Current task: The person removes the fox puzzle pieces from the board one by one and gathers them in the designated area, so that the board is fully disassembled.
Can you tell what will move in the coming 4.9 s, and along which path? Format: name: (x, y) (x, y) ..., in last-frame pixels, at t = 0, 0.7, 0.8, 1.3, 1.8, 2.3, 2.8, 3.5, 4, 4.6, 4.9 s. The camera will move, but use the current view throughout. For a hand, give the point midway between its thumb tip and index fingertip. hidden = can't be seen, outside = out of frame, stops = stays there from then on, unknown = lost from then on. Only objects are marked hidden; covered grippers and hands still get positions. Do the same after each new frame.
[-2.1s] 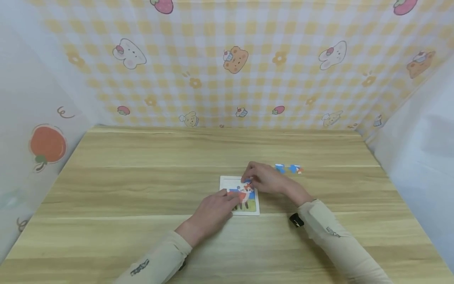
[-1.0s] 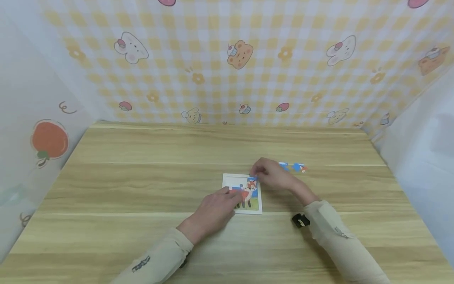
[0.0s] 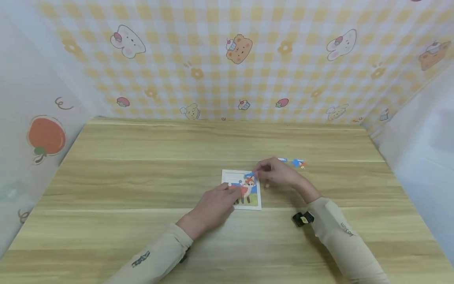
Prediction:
fox head puzzle piece: (250, 179) (251, 179) (251, 179) (253, 178) (268, 174) (304, 163) (317, 165) (314, 165) stops
right hand: (252, 175) (253, 176) (253, 176) (255, 173) (271, 170) (307, 158) (321, 162) (318, 162) stops

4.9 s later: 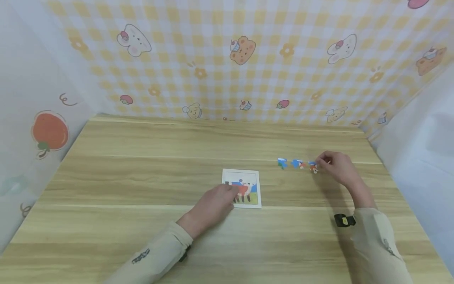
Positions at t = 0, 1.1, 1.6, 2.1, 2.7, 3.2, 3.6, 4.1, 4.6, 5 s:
left hand: (231, 202) (235, 220) (236, 220) (235, 220) (237, 219) (236, 219) (238, 216) (243, 212) stops
right hand: (317, 161) (250, 179) (231, 182) (231, 184) (230, 184) (230, 185) (231, 184) (231, 185) (231, 183) (232, 181)

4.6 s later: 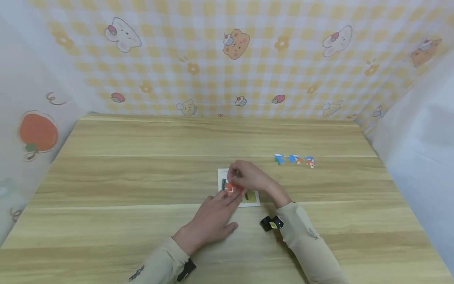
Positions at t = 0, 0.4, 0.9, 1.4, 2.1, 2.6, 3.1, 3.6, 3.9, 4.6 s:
green and orange puzzle piece: (228, 185) (229, 184) (250, 174) (270, 173) (281, 173) stops
right hand: (227, 181) (228, 179) (249, 169) (271, 166) (284, 167) stops

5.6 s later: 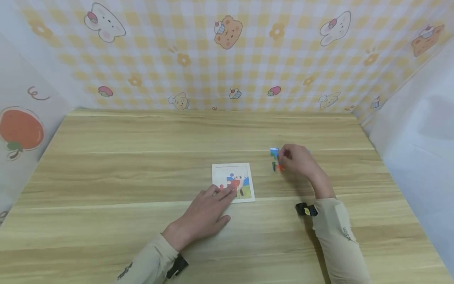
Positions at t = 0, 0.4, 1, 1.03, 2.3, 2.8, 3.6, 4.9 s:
left hand: (231, 205) (233, 208) (234, 212) (233, 213) (233, 214) (233, 214) (232, 215) (226, 215)
right hand: (279, 159) (272, 160) (243, 174) (241, 175) (233, 179) stops

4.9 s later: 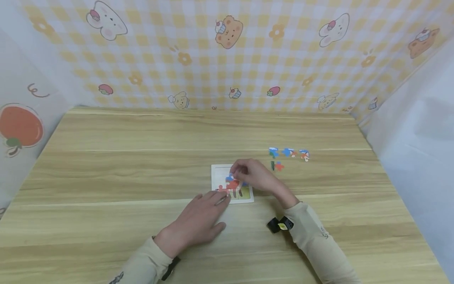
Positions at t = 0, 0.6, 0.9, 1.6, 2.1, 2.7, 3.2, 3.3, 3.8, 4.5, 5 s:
blue and orange fox body puzzle piece: (232, 181) (233, 182) (232, 181) (231, 181) (230, 181) (230, 182) (236, 176) (240, 173) (272, 169) (294, 168) (293, 168)
right hand: (230, 175) (233, 179) (233, 181) (232, 179) (231, 180) (231, 180) (237, 172) (242, 170) (275, 167) (297, 166) (295, 166)

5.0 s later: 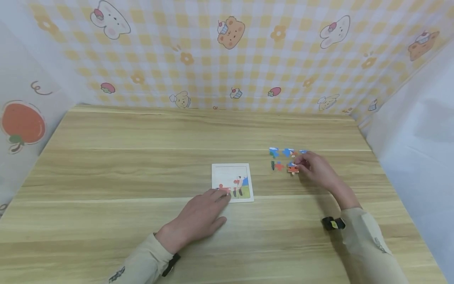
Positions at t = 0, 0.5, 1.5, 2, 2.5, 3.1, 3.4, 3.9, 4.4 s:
right hand: (295, 166) (294, 166) (294, 165) (294, 165) (293, 164) (250, 169) (242, 169) (242, 174) (242, 178)

